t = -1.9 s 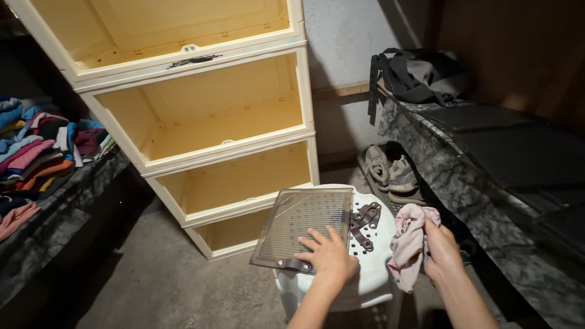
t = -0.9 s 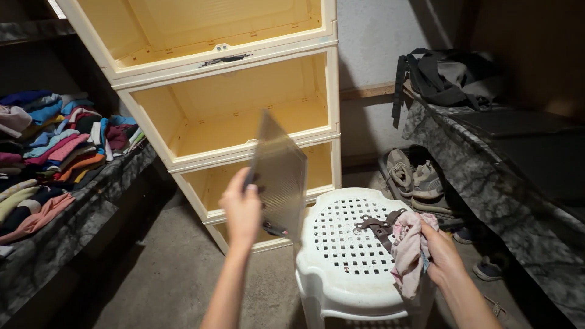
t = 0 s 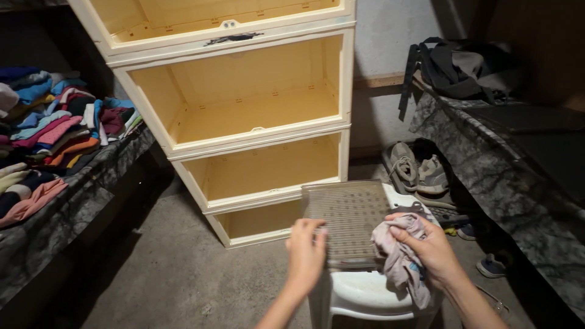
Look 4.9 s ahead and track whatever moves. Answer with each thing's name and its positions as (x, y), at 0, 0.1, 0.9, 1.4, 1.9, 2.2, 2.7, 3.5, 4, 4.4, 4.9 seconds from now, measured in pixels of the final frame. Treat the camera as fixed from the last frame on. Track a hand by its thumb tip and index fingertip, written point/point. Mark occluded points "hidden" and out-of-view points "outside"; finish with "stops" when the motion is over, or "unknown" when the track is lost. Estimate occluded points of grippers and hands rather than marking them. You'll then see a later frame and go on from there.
pale pink cloth: (399, 254) (392, 256) (463, 242) (493, 232) (471, 184) (456, 172) (335, 188) (343, 246) (333, 240) (330, 245) (343, 251)
brown strap handle: hidden hidden hidden hidden hidden hidden (455, 205) (417, 203) (353, 195) (337, 197) (337, 197)
left hand: (324, 233)/(322, 223) (341, 233)/(340, 226) (449, 214)/(451, 216) (479, 202)/(472, 201) (461, 175)/(459, 166) (447, 162)/(444, 154) (323, 177)/(325, 170) (327, 240)/(332, 239) (315, 226)/(322, 222) (308, 229)/(311, 228) (323, 247)/(319, 243)
right hand: (394, 231)/(389, 220) (384, 237)/(380, 225) (452, 222)/(457, 212) (529, 235)/(507, 220) (438, 318)/(453, 313) (441, 297)/(454, 301) (441, 207)/(434, 213) (416, 201)/(415, 208) (355, 202)/(359, 196) (412, 197)/(403, 184) (417, 212)/(416, 202)

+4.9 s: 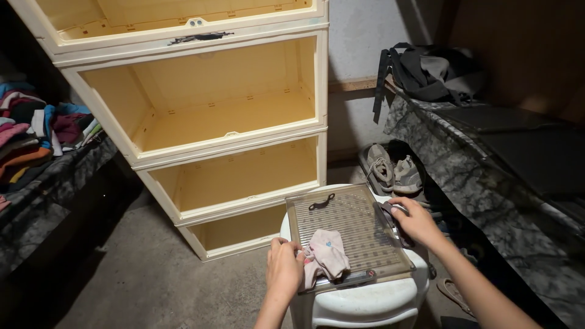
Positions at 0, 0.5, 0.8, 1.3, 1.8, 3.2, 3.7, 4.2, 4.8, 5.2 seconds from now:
pale pink cloth: (324, 257) (311, 254) (310, 255) (309, 255) (312, 252) (364, 246) (353, 258) (367, 259) (371, 260) (356, 258)
bunch of brown strap handles: (393, 219) (382, 215) (380, 215) (381, 215) (395, 218) stops
small clear plastic cap: hidden hidden hidden hidden hidden (316, 203) (331, 221) hidden hidden hidden
left hand: (304, 254)/(299, 251) (290, 253)/(288, 250) (288, 254)/(286, 251) (287, 254)/(285, 251) (295, 232)/(293, 228) (312, 207)/(313, 199) (334, 225)/(335, 218) (342, 231)/(345, 222) (342, 224)/(344, 214) (344, 226)/(349, 218)
right hand: (393, 211)/(392, 201) (387, 212)/(384, 197) (379, 216)/(374, 199) (378, 216)/(375, 206) (392, 202)/(390, 192) (371, 208)/(362, 195) (342, 225)/(342, 217) (356, 224)/(351, 224) (366, 219)/(359, 218) (357, 226)/(359, 217)

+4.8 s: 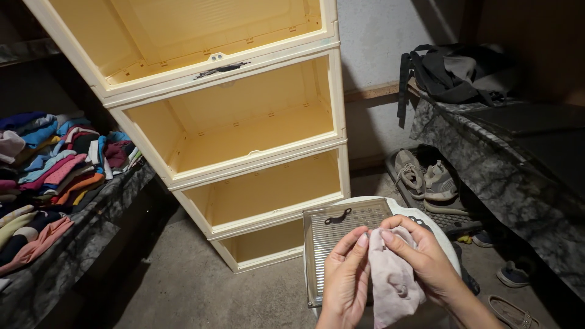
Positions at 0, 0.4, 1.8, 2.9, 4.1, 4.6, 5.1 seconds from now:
pale pink cloth: (393, 277) (378, 274) (384, 280) (423, 272) (489, 306) outside outside
left hand: (361, 239)/(364, 229) (364, 242)/(369, 233) (377, 244)/(374, 232) (374, 244)/(367, 232) (465, 272)/(461, 252) outside outside
right hand: (386, 234)/(380, 233) (377, 241)/(379, 232) (379, 242)/(385, 241) (429, 224)/(416, 218) (489, 268)/(486, 260) outside outside

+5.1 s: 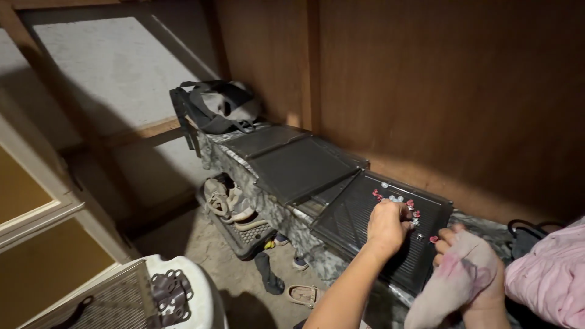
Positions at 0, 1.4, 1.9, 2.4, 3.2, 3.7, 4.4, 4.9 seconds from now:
pale pink cloth: (454, 279) (336, 272) (364, 269) (380, 265) outside outside outside outside
small clear plastic cap: hidden (342, 223) (365, 223) (352, 232) hidden hidden hidden hidden
left hand: (410, 227)/(408, 216) (332, 224)/(338, 222) (331, 227)/(331, 227) (293, 250)/(295, 249) outside outside outside outside
right hand: (463, 232)/(461, 231) (337, 231)/(338, 219) (363, 227)/(368, 221) (395, 218)/(389, 215) (162, 296)/(161, 277) outside outside outside

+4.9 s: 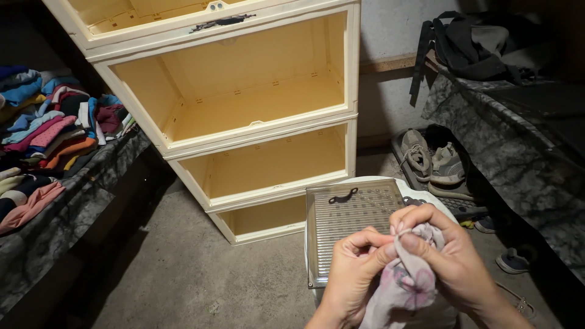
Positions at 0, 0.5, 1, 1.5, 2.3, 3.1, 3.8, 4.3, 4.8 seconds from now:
pale pink cloth: (407, 281) (403, 279) (395, 279) (393, 274) (393, 271) (391, 267) (386, 248) (366, 241) (366, 241)
small clear plastic cap: hidden hidden hidden hidden hidden hidden (349, 245) (337, 238) (284, 231)
left hand: (399, 249)/(397, 244) (392, 251)/(386, 235) (384, 250)/(377, 232) (382, 245)/(377, 235) (385, 240)/(379, 236) (360, 230)/(370, 231) (337, 230)/(351, 219) (323, 227)/(334, 212) (290, 216)/(300, 197)
right hand: (405, 241)/(404, 236) (397, 234)/(393, 234) (394, 234)/(391, 230) (392, 225)/(384, 225) (397, 224)/(389, 227) (394, 221)/(388, 221) (389, 212)/(385, 203) (344, 252)/(342, 237) (293, 234)/(294, 226)

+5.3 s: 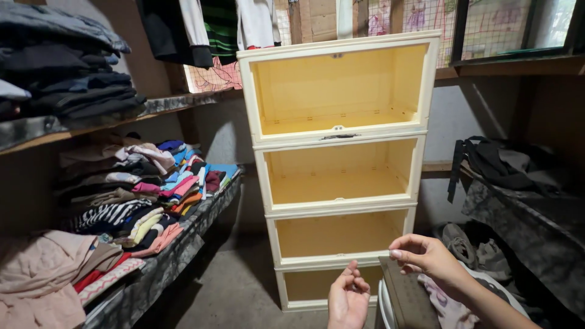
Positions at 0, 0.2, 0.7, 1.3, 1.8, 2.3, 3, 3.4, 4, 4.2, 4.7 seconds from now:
small clear plastic cap: (391, 253) (391, 240) (388, 206) (357, 166) (355, 154) (348, 150) stops
small clear plastic cap: hidden hidden hidden hidden hidden hidden hidden hidden (340, 182) (345, 179) (353, 169)
left hand: (352, 277)/(354, 264) (340, 245)/(347, 241) (348, 183)/(352, 184) (333, 141)/(340, 153) (338, 138)/(338, 156) (336, 139)/(338, 156) (337, 139)/(342, 156) (332, 143)/(342, 159) (317, 170)/(337, 172) (321, 165)/(340, 169) (332, 154)/(342, 159)
right hand: (396, 252)/(393, 253) (394, 239)/(394, 239) (390, 205)/(389, 207) (362, 166)/(359, 166) (357, 156)/(357, 155) (349, 152)/(350, 151) (346, 152)/(344, 152) (345, 151)/(345, 153) (351, 174)/(349, 170) (349, 178)/(347, 175) (351, 169)/(352, 166)

